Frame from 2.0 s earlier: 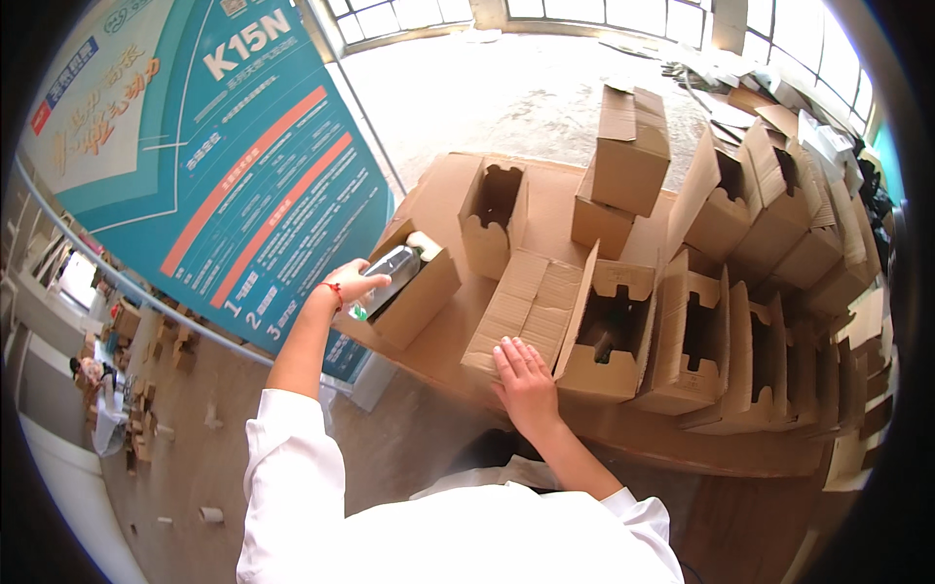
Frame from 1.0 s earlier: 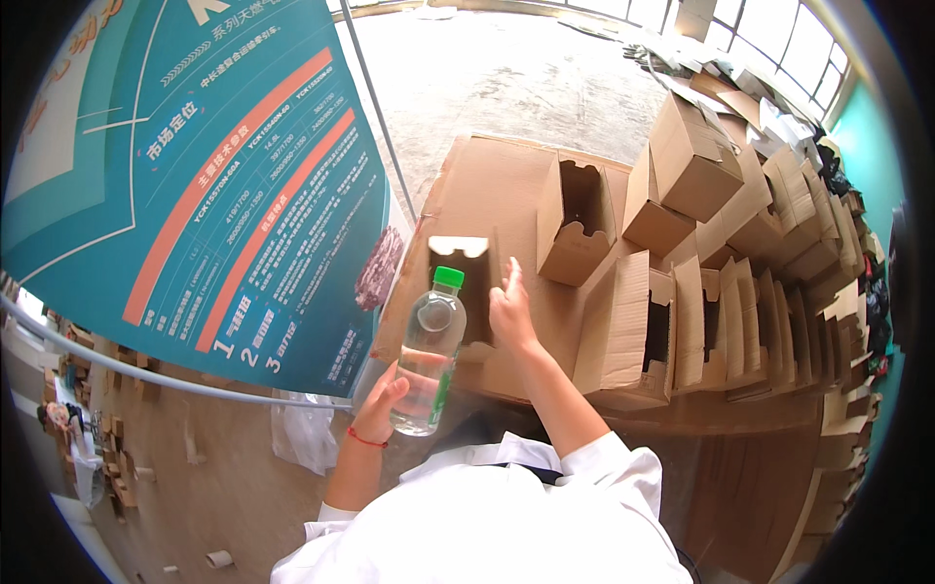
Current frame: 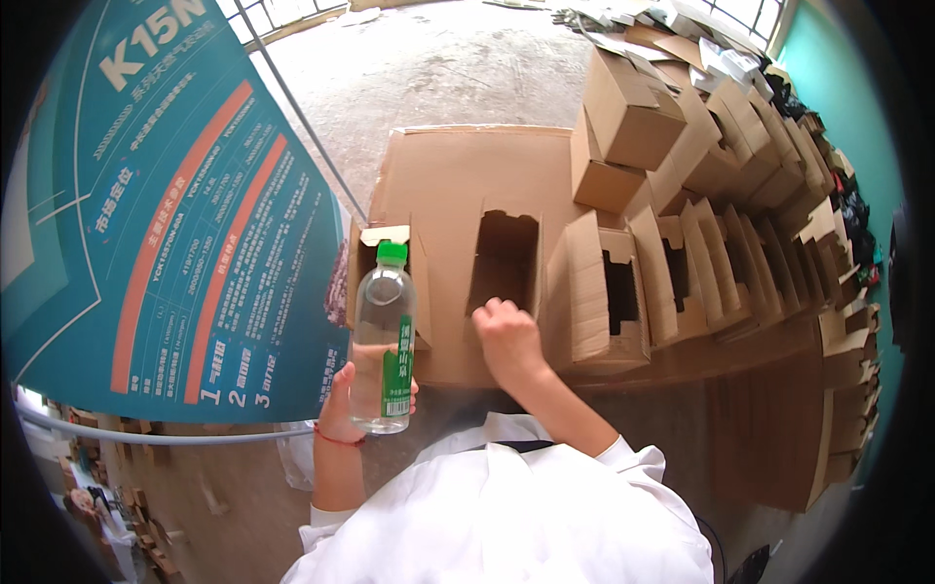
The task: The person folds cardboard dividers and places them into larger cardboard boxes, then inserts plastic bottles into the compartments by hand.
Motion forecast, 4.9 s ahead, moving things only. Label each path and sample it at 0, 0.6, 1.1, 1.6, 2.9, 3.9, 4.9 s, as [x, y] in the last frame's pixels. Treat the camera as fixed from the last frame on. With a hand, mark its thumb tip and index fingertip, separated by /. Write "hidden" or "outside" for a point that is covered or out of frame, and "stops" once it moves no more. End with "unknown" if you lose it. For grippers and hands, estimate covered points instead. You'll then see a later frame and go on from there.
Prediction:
clear plastic bottle with green cap: [384, 340] [488, 298] [493, 305] [504, 298] [502, 303] [415, 293] [449, 301]
small open cardboard box: [389, 277] [389, 277] [389, 277] [388, 286] [442, 288] stops
small open cardboard box: [505, 267] [493, 288] [498, 279] [499, 285] [508, 282] [519, 282] [517, 294]
left hand: [345, 364]/[401, 347] [511, 301]/[479, 256] [503, 313]/[498, 294] [421, 331]/[409, 330] [525, 300]/[495, 251] [429, 286]/[412, 275] [539, 353]/[552, 337]
right hand: [490, 328]/[485, 324] [485, 375]/[479, 352] [494, 372]/[486, 348] [513, 339]/[510, 343] [511, 357]/[509, 357] [522, 349]/[525, 351] [617, 327]/[622, 305]

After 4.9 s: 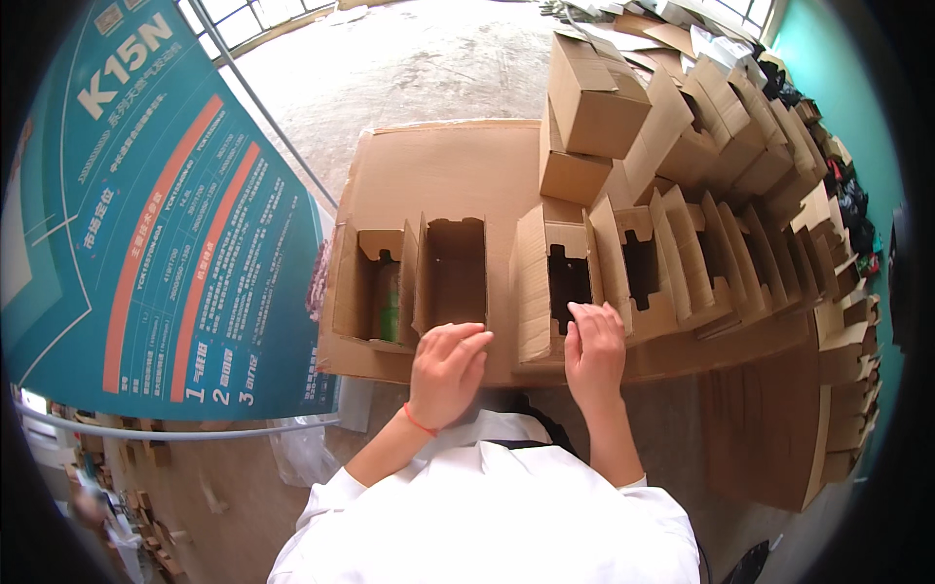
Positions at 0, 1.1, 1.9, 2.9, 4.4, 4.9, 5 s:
clear plastic bottle with green cap: hidden hidden [515, 273] [452, 283] [467, 294] stops
left hand: [480, 352]/[491, 337] [540, 317]/[538, 304] [533, 271]/[517, 196] [468, 268]/[446, 220] [427, 297]/[416, 272] [440, 297]/[427, 258] [451, 261]/[440, 215]
right hand: [568, 325]/[573, 302] [543, 387]/[548, 374] [564, 385]/[560, 370] [564, 384]/[559, 368] [463, 384]/[449, 358] [464, 356]/[465, 339] [463, 355]/[464, 337]

